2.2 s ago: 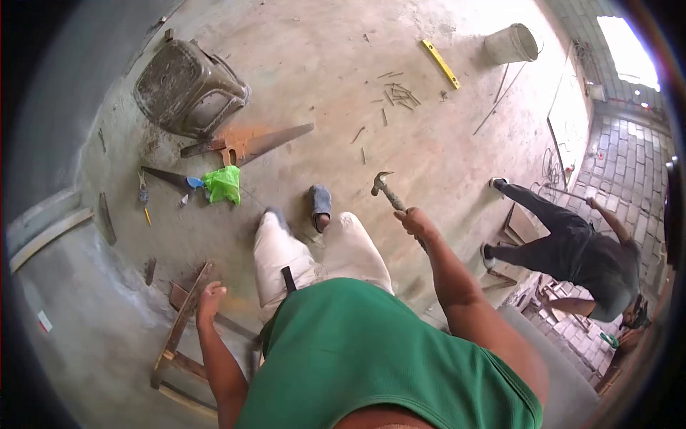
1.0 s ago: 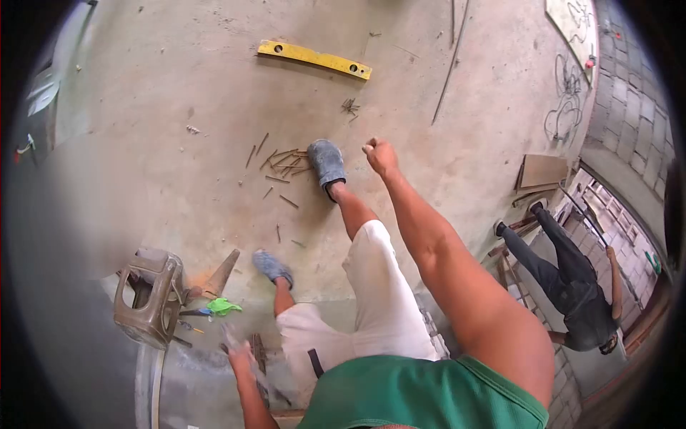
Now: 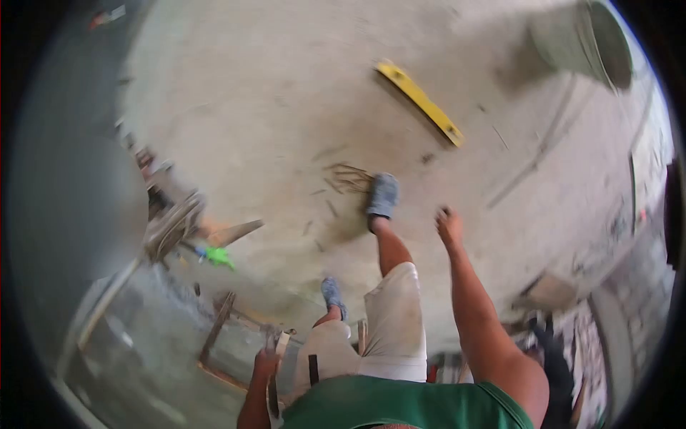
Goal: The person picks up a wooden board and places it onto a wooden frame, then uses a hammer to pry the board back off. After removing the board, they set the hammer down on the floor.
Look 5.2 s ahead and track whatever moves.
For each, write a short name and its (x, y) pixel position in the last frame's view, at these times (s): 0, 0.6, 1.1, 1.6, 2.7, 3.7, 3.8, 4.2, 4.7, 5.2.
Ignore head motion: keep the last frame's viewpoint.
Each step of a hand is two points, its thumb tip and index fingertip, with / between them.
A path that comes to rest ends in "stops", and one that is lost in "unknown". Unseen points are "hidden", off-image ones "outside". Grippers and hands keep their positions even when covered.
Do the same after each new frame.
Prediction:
claw hammer: (271, 363) (252, 422) outside outside (267, 413) (213, 353) (207, 344) (200, 349) (181, 332) (184, 333)
dark brown wooden board: hidden hidden hidden hidden (206, 353) (206, 353) (206, 353) (206, 353) (201, 348) (217, 343)
handful of small nails: (443, 211) (344, 349) outside outside (281, 410) (236, 392) (229, 390) hidden hidden hidden
left hand: (281, 352)/(276, 350) (252, 427)/(251, 418) outside outside (273, 417)/(277, 415) (231, 395)/(231, 393) (224, 393)/(224, 391) (185, 380)/(186, 377) (184, 347)/(185, 346) (199, 337)/(200, 336)
right hand: (438, 211)/(438, 207) (398, 355)/(399, 351) outside outside (276, 416)/(276, 413) (215, 356)/(214, 353) (210, 347)/(210, 346) (200, 348)/(204, 352) (181, 334)/(184, 334) (184, 335)/(187, 334)

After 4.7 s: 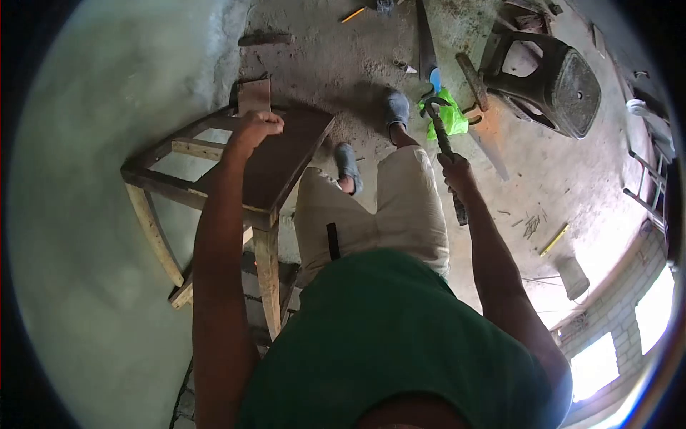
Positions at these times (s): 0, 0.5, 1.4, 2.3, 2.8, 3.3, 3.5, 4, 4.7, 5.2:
claw hammer: (447, 153) (418, 147) (388, 141) (356, 139) (333, 163) (350, 147) (353, 144) (358, 139) (343, 136) (339, 139)
left hand: (280, 126)/(281, 124) (297, 133)/(300, 132) (279, 105)/(278, 107) (284, 133)/(285, 137) (278, 131)/(278, 133) (298, 146)/(296, 148) (287, 129)/(286, 131) (298, 142)/(297, 144) (304, 144)/(299, 146) (303, 146)/(298, 148)
right hand: (441, 154)/(445, 165) (415, 148)/(419, 154) (388, 143)/(388, 147) (358, 142)/(361, 149) (344, 168)/(343, 165) (352, 155)/(356, 153) (355, 155)/(360, 154) (366, 152)/(363, 147) (348, 140)/(356, 149) (345, 143)/(356, 148)

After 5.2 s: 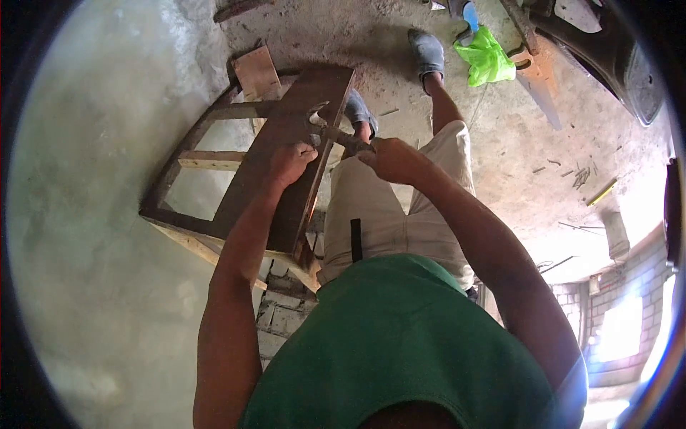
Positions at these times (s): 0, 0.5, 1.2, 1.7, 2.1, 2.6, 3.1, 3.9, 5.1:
claw hammer: (355, 145) (356, 141) (372, 121) (348, 148) (355, 149) (357, 150) (361, 145) (401, 81) (362, 163)
left hand: (315, 150)/(311, 149) (287, 145)/(283, 144) (317, 154)/(313, 149) (293, 157)/(287, 158) (294, 158)/(289, 161) (294, 158)/(289, 157) (280, 152)/(278, 143) (261, 134)/(258, 134) (289, 167)/(286, 153)
right hand: (363, 153)/(379, 150) (366, 153)/(371, 150) (377, 133)/(386, 132) (357, 159)/(369, 156) (370, 151)/(370, 142) (371, 158)/(373, 153) (371, 157)/(374, 147) (397, 103)/(396, 75) (372, 159)/(384, 158)

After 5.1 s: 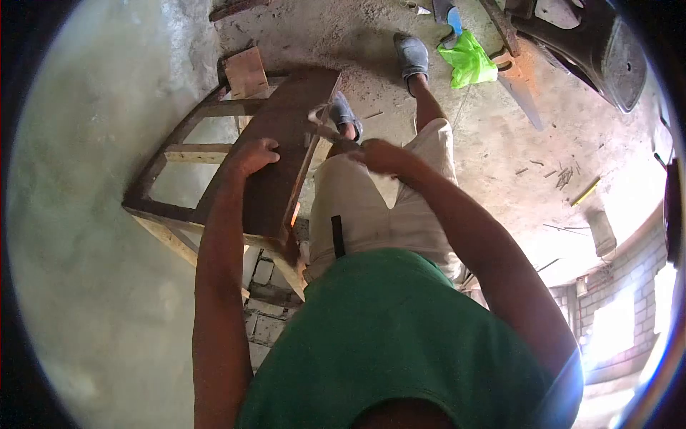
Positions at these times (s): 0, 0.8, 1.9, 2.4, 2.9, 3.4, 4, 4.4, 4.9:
claw hammer: (349, 147) (377, 64) (423, 84) (394, 78) (392, 76) (360, 70) (350, 80) (350, 85) (348, 72)
left hand: (276, 154)/(274, 142) (278, 156)/(276, 143) (424, 77)/(417, 90) (354, 79)/(354, 81) (326, 84)/(325, 85) (326, 85)/(324, 86) (327, 86)/(323, 88) (301, 89)/(298, 90) (303, 88)/(299, 90)
right hand: (360, 144)/(371, 143) (368, 96)/(364, 72) (413, 90)/(423, 91) (386, 80)/(396, 85) (391, 78)/(397, 85) (359, 75)/(368, 79) (352, 80)/(364, 84) (349, 84)/(360, 88) (347, 77)/(358, 80)

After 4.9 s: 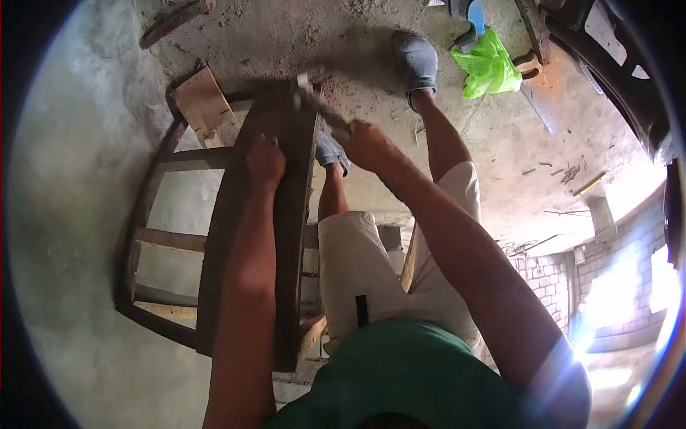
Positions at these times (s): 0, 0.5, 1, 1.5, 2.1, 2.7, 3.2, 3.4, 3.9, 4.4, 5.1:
claw hammer: (337, 122) (353, 126) (357, 129) (404, 128) (342, 152) (368, 144) (323, 131) (348, 130) (350, 118) (318, 127) (265, 139)
dark brown wooden board: (255, 209) (255, 209) (255, 209) (270, 222) (273, 221) (266, 238) (277, 229) stops
left hand: (274, 139)/(270, 138) (276, 140)/(271, 140) (277, 144)/(272, 140) (226, 167)/(215, 176) (221, 168)/(215, 181) (224, 203)/(214, 202) (320, 137)/(314, 122) (345, 113)/(322, 120) (353, 137)/(353, 109) (226, 140)/(226, 137) (232, 142)/(229, 139)
right hand: (336, 134)/(352, 130) (349, 138)/(361, 133) (345, 148)/(360, 144) (405, 160)/(397, 135) (341, 163)/(347, 154) (362, 171)/(366, 152) (314, 155)/(328, 155) (337, 146)/(350, 149) (340, 133)/(346, 133) (305, 141)/(318, 130) (260, 146)/(276, 136)

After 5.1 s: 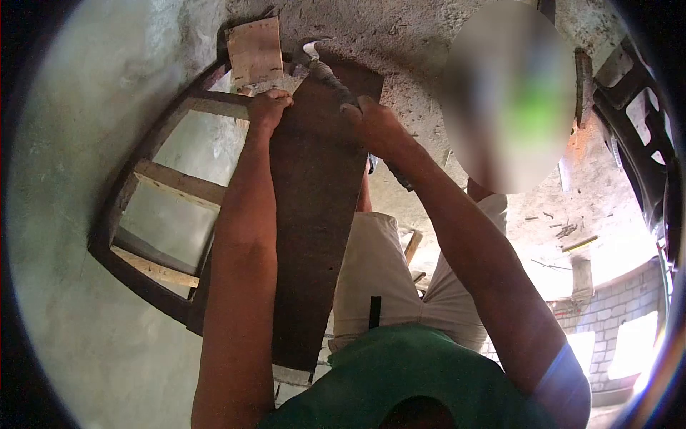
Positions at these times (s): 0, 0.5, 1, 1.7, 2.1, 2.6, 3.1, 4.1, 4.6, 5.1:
claw hammer: (348, 103) (341, 99) (322, 112) (370, 67) (375, 79) (368, 78) (327, 111) (410, 53) stops
dark brown wooden board: (314, 204) (314, 204) (314, 204) (314, 204) (314, 204) (314, 204) (314, 204) (314, 204) (278, 247) (288, 282)
wooden frame with legs: (196, 191) (196, 191) (196, 191) (196, 191) (196, 191) (196, 191) (196, 191) (196, 191) (237, 286) (243, 288)
left hand: (292, 97)/(287, 93) (293, 99)/(286, 98) (273, 122)/(265, 130) (274, 120)/(268, 129) (273, 120)/(266, 129) (272, 119)/(266, 126) (275, 118)/(268, 123) (284, 288)/(275, 279) (265, 349)/(265, 331) (308, 346)/(290, 337)
right hand: (345, 107)/(358, 105) (337, 110)/(353, 107) (330, 117)/(344, 107) (349, 90)/(360, 80) (349, 113)/(361, 100) (346, 109)/(356, 96) (333, 116)/(349, 118) unknown

